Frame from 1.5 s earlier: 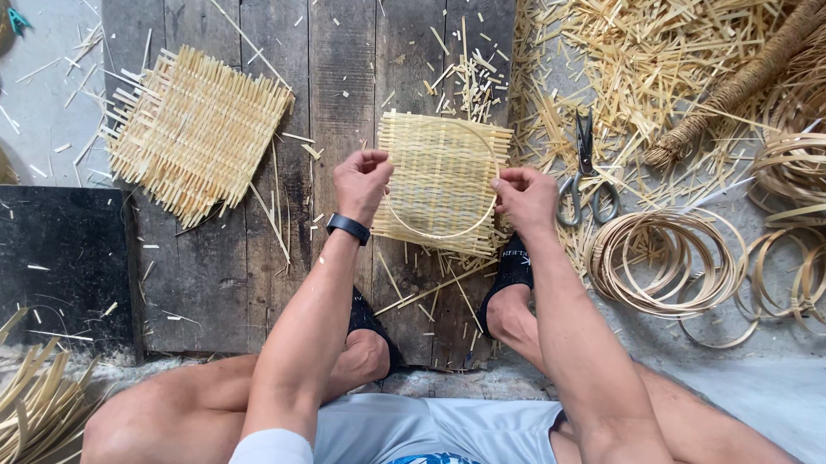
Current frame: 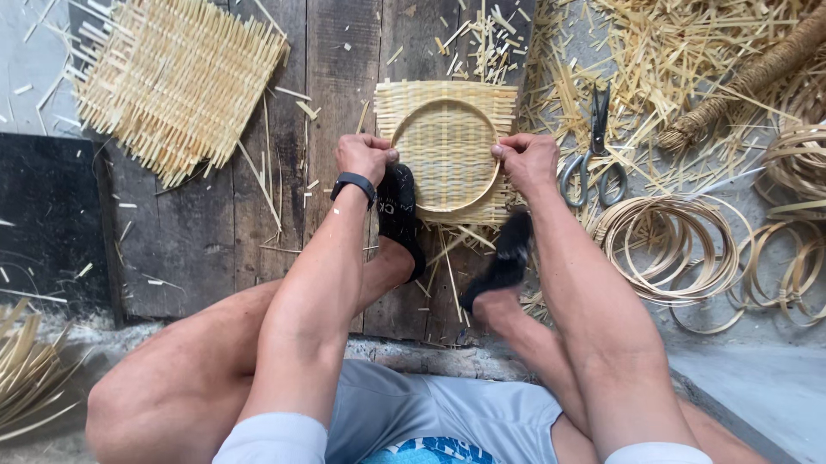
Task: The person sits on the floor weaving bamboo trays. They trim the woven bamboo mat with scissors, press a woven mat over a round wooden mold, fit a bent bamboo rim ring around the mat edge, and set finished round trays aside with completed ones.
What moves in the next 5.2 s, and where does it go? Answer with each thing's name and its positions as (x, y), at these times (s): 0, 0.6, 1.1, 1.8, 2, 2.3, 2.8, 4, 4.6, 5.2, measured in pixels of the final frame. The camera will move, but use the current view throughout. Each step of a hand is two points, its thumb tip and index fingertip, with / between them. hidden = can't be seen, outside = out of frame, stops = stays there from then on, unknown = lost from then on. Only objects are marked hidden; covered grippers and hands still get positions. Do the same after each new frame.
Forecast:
woven bamboo mat: (445, 152) (465, 143) (450, 157) (448, 155) (473, 139) (447, 161) (448, 154) (464, 166) stops
bamboo rim ring: (444, 155) (456, 156) (448, 154) (447, 152) (458, 140) hidden hidden hidden hidden hidden
round wooden mold: hidden hidden hidden hidden hidden (430, 164) (436, 162) (468, 168) stops
large metal scissors: (596, 155) (596, 155) (596, 155) (596, 155) (596, 155) (586, 151) (615, 164) (536, 190) (532, 180) (525, 166)
left hand: (393, 152)/(387, 145) (447, 105)/(445, 98) (447, 110)/(448, 109) (466, 134)/(452, 105) (467, 152)/(462, 145) (417, 221)/(418, 196) (462, 182)/(455, 132) (480, 201)/(475, 136) (471, 187)/(458, 110) (487, 186)/(444, 111)
right hand: (495, 150)/(500, 142) (419, 216)/(418, 158) (449, 157)/(451, 124) (627, 146)/(628, 145) (643, 181)/(642, 189) (565, 185)/(600, 172) (581, 189)/(581, 192) (535, 200)/(550, 212) (551, 189)/(563, 189) (552, 172)/(559, 176)

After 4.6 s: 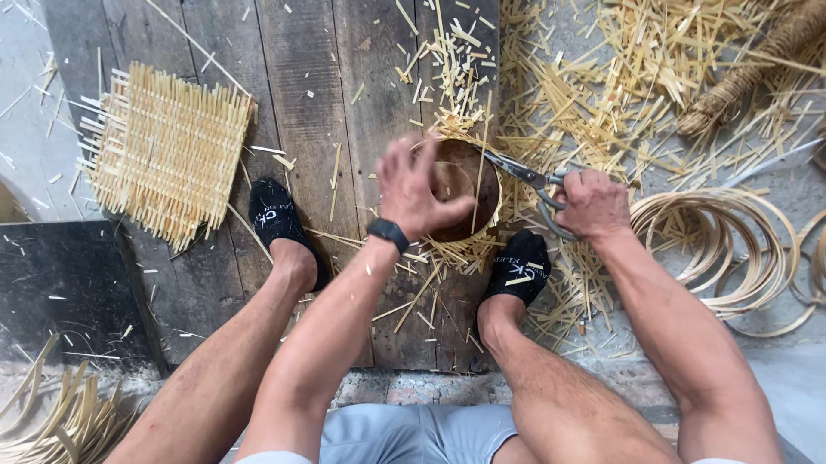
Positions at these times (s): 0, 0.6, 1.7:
large metal scissors: (537, 182) (527, 167) (522, 174)
left hand: (463, 205)/(431, 130) (478, 202)/(414, 135) (479, 227)/(447, 157)
right hand: (559, 189)/(574, 187) (558, 170)/(567, 173) (536, 194)/(562, 173)

